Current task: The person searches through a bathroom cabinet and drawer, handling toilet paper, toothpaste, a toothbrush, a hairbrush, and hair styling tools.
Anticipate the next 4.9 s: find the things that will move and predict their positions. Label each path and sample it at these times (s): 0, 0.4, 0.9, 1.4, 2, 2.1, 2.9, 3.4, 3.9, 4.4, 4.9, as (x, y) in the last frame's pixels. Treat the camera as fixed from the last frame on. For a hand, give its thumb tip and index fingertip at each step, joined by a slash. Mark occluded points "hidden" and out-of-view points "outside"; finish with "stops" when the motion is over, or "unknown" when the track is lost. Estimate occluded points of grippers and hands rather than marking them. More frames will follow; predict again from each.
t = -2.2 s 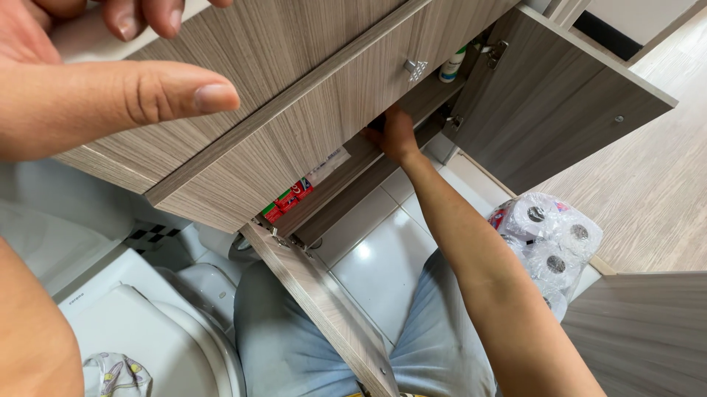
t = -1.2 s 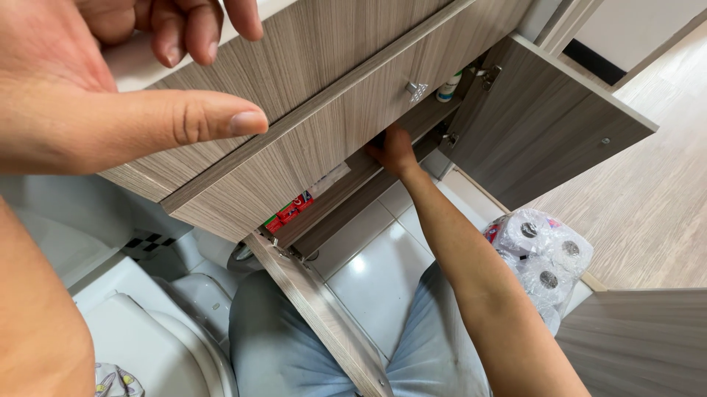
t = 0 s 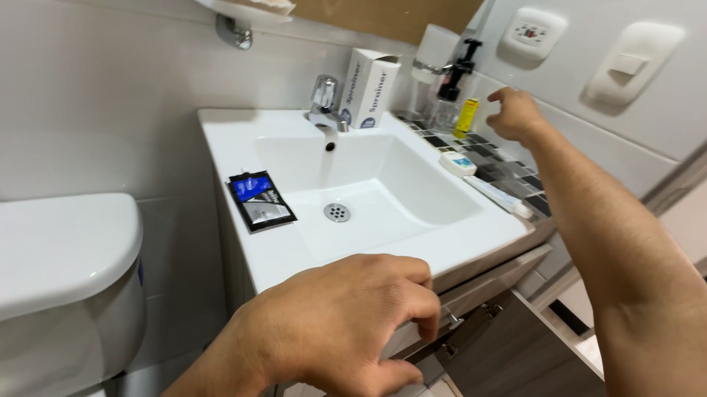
small yellow box: (466, 117) (476, 117) (504, 102) (585, 162) (442, 329) (437, 315) (454, 300) (469, 317) stops
left hand: (407, 381)/(414, 345) (419, 380)/(427, 338) (412, 366)/(424, 335) (424, 370)/(432, 332) (428, 353)/(443, 312) (427, 346)/(444, 308) (417, 341)/(434, 309) (427, 354)/(447, 317) (427, 355)/(435, 318) (418, 342)/(427, 308) (426, 326)/(438, 301)
right hand: (493, 120)/(493, 97) (481, 127)/(474, 103) (501, 92)/(520, 87) (614, 155)/(604, 145) (444, 331)/(445, 311) (436, 318)/(440, 301) (447, 305)/(461, 297) (454, 324)/(468, 318) (600, 206)/(598, 198) (480, 136)/(477, 112) (478, 105)/(481, 102)

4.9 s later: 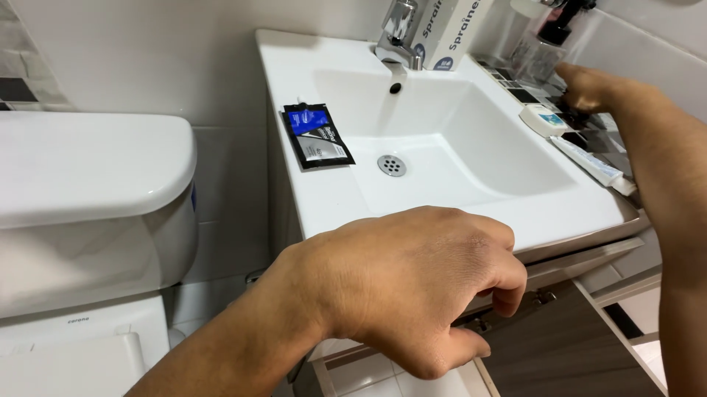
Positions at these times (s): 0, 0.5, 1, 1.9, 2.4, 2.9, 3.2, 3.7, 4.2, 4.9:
white squeeze tube: (591, 164) (591, 164) (591, 164) (591, 164) (591, 164) (591, 164) (591, 164) (591, 164) (574, 183) (622, 161)
small whitish container: hidden (588, 93) outside hidden hidden hidden hidden hidden hidden hidden
left hand: (465, 353)/(483, 324) (463, 347)/(482, 317) (471, 379)/(488, 342) (308, 181)/(330, 177) unknown
right hand: (561, 78)/(564, 74) (571, 109)/(582, 88) (703, 279)/outside (458, 295)/(461, 287) (446, 306)/(446, 304) (456, 329)/(462, 314) (582, 392)/(574, 381) (645, 229)/(657, 203) (566, 185)/(583, 157) (643, 179)/(613, 170)

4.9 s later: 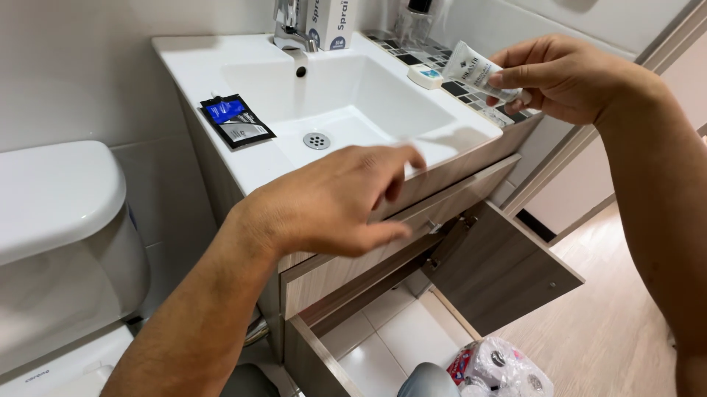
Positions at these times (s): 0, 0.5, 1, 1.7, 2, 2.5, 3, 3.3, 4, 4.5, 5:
white squeeze tube: (482, 73) (449, 155) (415, 263) (379, 242) (376, 244) hidden hidden hidden hidden (375, 261) (375, 261)
black and blue sachet: (236, 120) (236, 120) (236, 120) (236, 120) (236, 120) (236, 120) (236, 120) (236, 120) (284, 72) (394, 63) (412, 80)
left hand: (409, 240)/(412, 181) (419, 154)/(407, 170) (379, 170)/(365, 182) (290, 193)/(278, 192) (389, 203)/(367, 194) (411, 235)/(382, 210) (386, 279)/(371, 251) (383, 284)/(358, 259) (400, 257)/(364, 242) (389, 115)/(378, 129) (400, 152)/(381, 147)
right hand: (496, 81)/(479, 81) (476, 162)/(472, 151) (424, 256)/(423, 248) (386, 235)/(397, 227) (385, 237)/(393, 228) (541, 226)/(527, 221) (434, 76)/(429, 70) (291, 70)/(288, 35) (277, 46)/(280, 41) (413, 19)/(410, 14) (448, 70)/(436, 51)

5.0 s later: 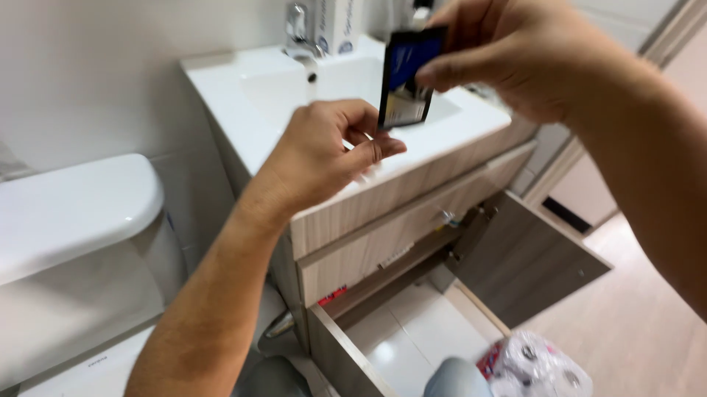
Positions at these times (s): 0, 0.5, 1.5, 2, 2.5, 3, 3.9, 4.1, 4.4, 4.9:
black and blue sachet: (409, 77) (526, 232) (428, 235) (428, 242) (428, 243) (430, 241) (431, 242) (424, 238) stops
left hand: (399, 140)/(384, 139) (410, 168)/(392, 150) (367, 167)/(351, 144) (384, 177)/(367, 151) (376, 176)/(360, 152) (360, 172)/(349, 150) (366, 174)/(352, 152) (381, 176)/(367, 154) (395, 175)/(376, 159) (399, 232)/(374, 212)
right hand: (437, 65)/(427, 49) (528, 223)/(523, 218) (426, 250)/(430, 241) (424, 248)/(426, 237) (425, 251)/(435, 238) (427, 251)/(439, 237) (426, 251)/(442, 237) (427, 253)/(443, 236) (459, 235)/(474, 219) (469, 103)/(480, 80)

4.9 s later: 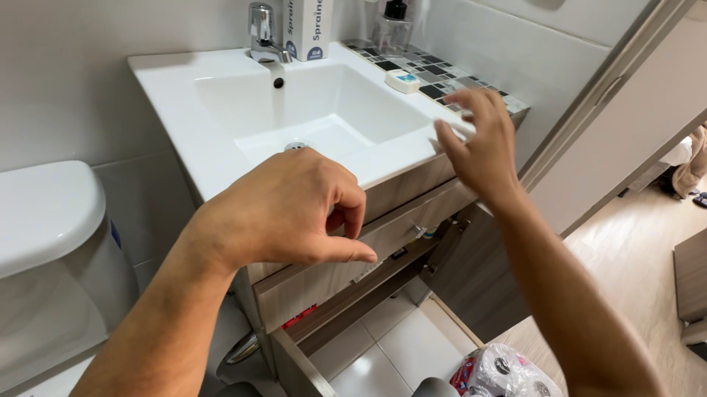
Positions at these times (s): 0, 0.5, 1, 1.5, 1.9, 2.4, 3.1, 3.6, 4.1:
white Sprainer carton: (306, 26) (306, 26) (306, 26) (315, 18) (310, 3) (379, 115) (406, 212) (462, 252) (418, 269)
white dental floss case: (402, 81) (401, 80) (408, 80) (415, 79) (422, 79) (422, 79) (422, 79) hidden hidden
left hand: (366, 259)/(340, 237) (359, 263)/(329, 244) (361, 272)/(331, 245) (373, 253)/(343, 226) (378, 233)/(352, 193) (389, 202)/(319, 55) (380, 273)/(419, 189) (360, 260)/(398, 181) (320, 247)/(352, 197)
right hand: (440, 122)/(450, 99) (405, 89)/(410, 72) (408, 75)/(431, 39) (309, 15)/outside outside (386, 147)/(454, 56) (366, 245)/(444, 208) (466, 261)/(501, 243) (418, 281)/(446, 258)

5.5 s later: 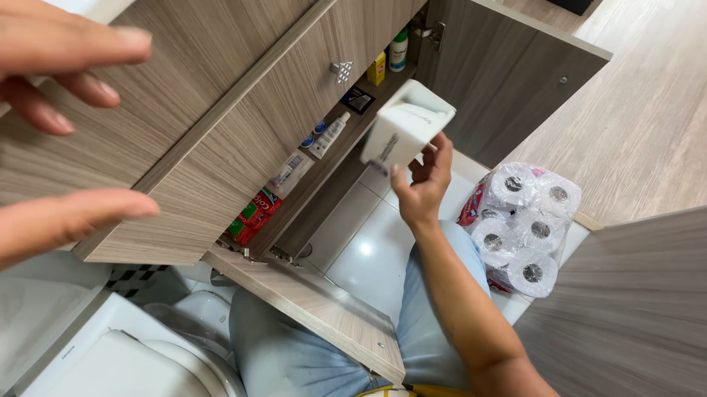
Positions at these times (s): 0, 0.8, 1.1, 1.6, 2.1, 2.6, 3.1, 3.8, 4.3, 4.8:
white squeeze tube: (328, 136) (328, 136) (328, 136) (328, 136) (328, 136) (328, 136) (328, 136) (328, 134) (327, 148) (315, 165)
black and blue sachet: (357, 100) (357, 100) (367, 102) (428, 140) (337, 236) (416, 135) (355, 104) (339, 130) (336, 135) (320, 147)
white Sprainer carton: (405, 128) (139, 184) (148, 181) (152, 194) (180, 195) (389, 106) hidden hidden hidden hidden
left hand: (143, 206)/(120, 37) (170, 281)/(188, 109) (160, 267)/(182, 112) (150, 270)/(174, 124) (177, 280)/(180, 108) (143, 297)/(121, 22) (135, 270)/(108, 15) (125, 262)/(99, 23) (127, 241)/(133, 96) (128, 262)/(131, 102)
right hand: (394, 165)/(430, 133) (378, 92)/(380, 92) (365, 105)/(370, 92) (403, 154)/(400, 134) (256, 263)/(289, 216) (382, 138)/(403, 126) (331, 106)/(346, 88) (333, 145)/(344, 139) (325, 155)/(336, 125) (312, 164)/(326, 150)

